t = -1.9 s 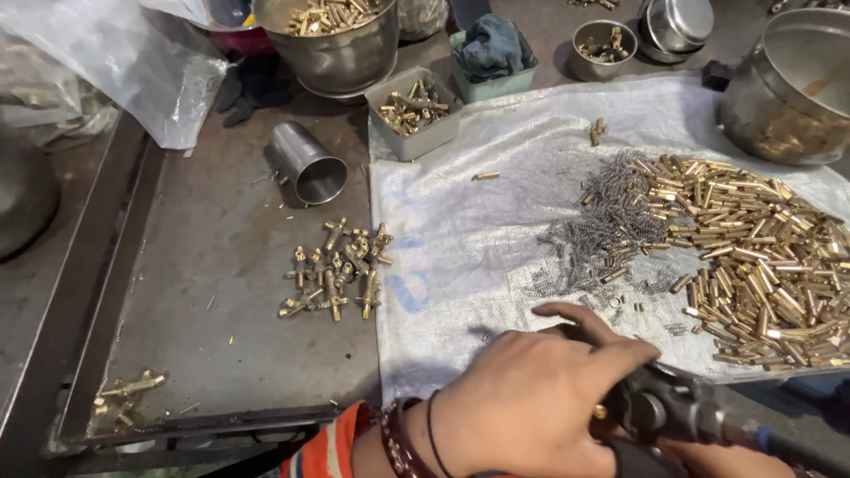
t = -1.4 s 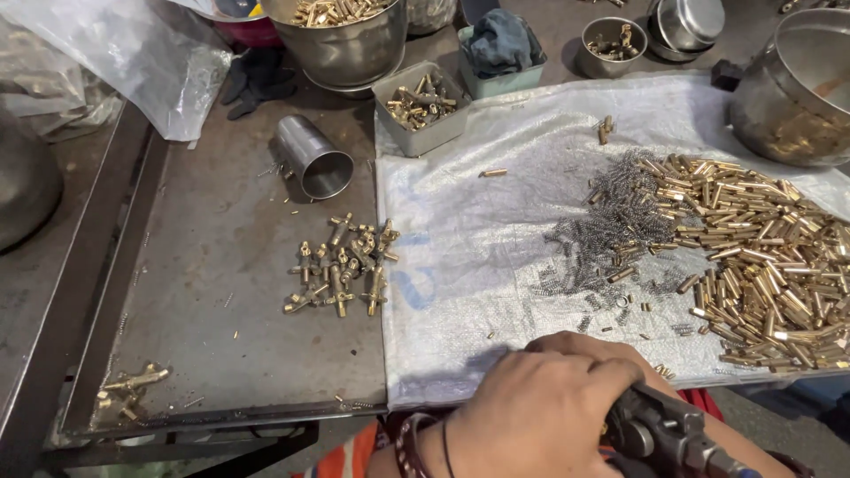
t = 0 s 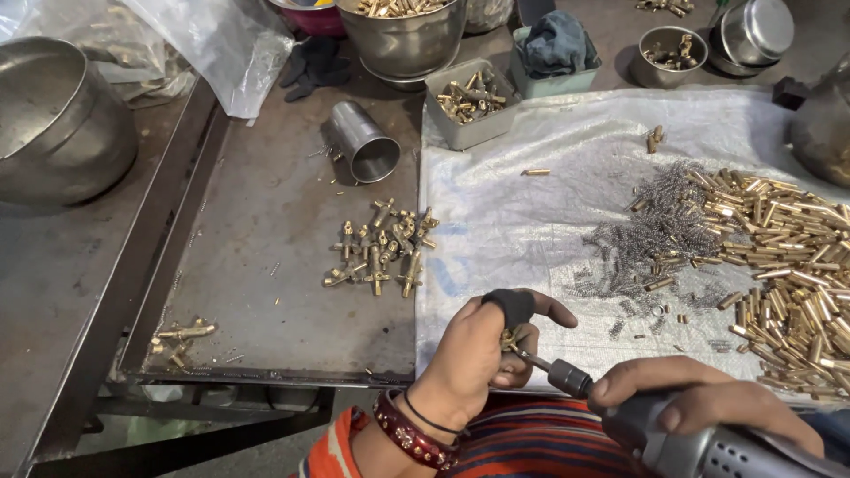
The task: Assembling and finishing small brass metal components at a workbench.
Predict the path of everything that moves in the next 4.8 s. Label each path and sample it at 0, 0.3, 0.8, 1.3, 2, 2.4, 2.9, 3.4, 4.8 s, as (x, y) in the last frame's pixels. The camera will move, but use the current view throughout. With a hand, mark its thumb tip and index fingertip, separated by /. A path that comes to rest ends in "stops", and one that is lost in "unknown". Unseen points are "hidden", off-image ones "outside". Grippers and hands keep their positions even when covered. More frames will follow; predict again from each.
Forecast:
grey electric screwdriver: (677, 441) (658, 454) (658, 459) (671, 459) (664, 458) (715, 390) (691, 398) (627, 417) (661, 435)
brass valve fitting: (509, 341) (512, 351) (520, 356) (522, 353) (523, 351) (531, 343) (499, 345) (218, 306) (218, 306)
brass valve fitting: (344, 275) (344, 275) (344, 275) (344, 275) (344, 275) (344, 275) (344, 275) hidden (498, 345)
left hand: (525, 295)/(566, 323) (526, 306)/(562, 333) (533, 318)/(566, 349) (526, 308)/(564, 345) (516, 316)/(558, 328) (504, 320)/(538, 312) (478, 304)/(509, 312) (347, 297)/(342, 258) (498, 299)/(526, 337)
right hand: (718, 453)/(675, 416) (664, 468)/(657, 451) (651, 477)/(647, 463) (680, 465)/(655, 444) (684, 459)/(639, 433) (667, 425)/(663, 345) (650, 432)/(641, 359) (580, 443)/(581, 384) (646, 446)/(628, 393)

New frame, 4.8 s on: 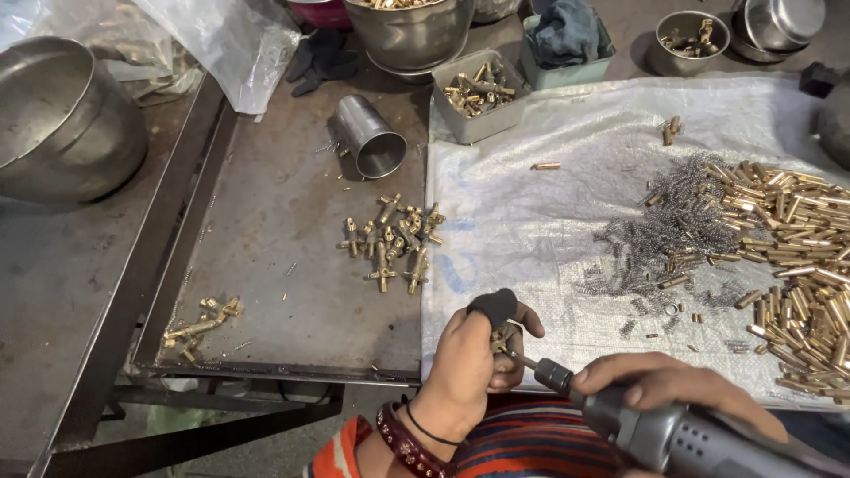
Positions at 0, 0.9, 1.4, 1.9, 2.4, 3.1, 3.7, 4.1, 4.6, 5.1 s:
grey electric screwdriver: (671, 436) (640, 447) (650, 452) (626, 443) (596, 434) (590, 424) (590, 426) (624, 410) (663, 404) (674, 403)
brass valve fitting: (502, 341) (517, 347) (502, 334) (433, 302) (229, 274) stops
brass valve fitting: (382, 268) (382, 268) (382, 268) (382, 268) (379, 277) (373, 290) (402, 284) (477, 324) (511, 331) (503, 323)
left hand: (502, 294)/(531, 333) (525, 321)/(545, 344) (510, 297)/(533, 332) (420, 263)/(447, 280) (391, 290)/(376, 235) (389, 302)/(389, 277) (373, 245)/(410, 263) (483, 277)/(491, 305) (514, 299)/(540, 326) (498, 274)/(535, 322)
right hand: (655, 446)/(636, 392) outside/(603, 460) (644, 470)/(621, 442) (626, 457)/(597, 430) (597, 443)/(565, 410) (587, 429)/(558, 403) (586, 430)/(558, 403) (581, 426)/(588, 374) (610, 434)/(624, 358) (629, 434)/(634, 360)

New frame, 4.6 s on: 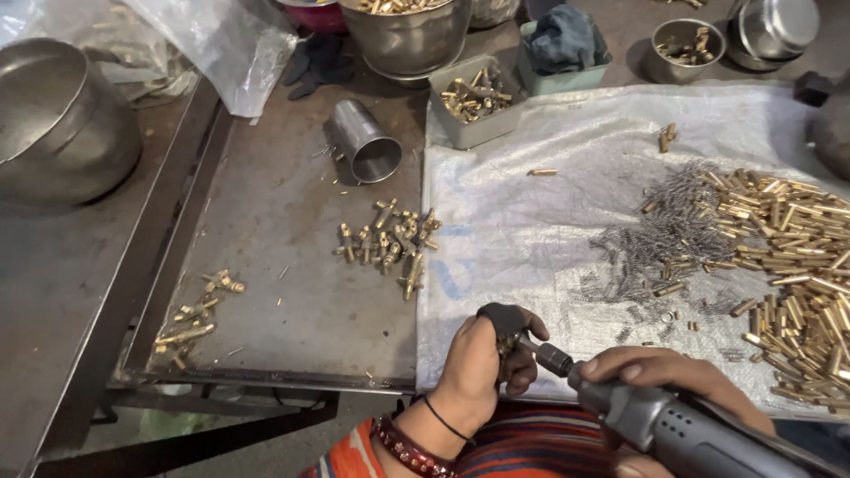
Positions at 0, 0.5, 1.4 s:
grey electric screwdriver: (661, 422) (672, 421) (697, 396)
left hand: (512, 310)/(537, 338) (496, 286)/(533, 334) (497, 321)/(530, 316)
right hand: (607, 451)/(621, 374) (626, 451)/(631, 376) (667, 427)/(643, 354)

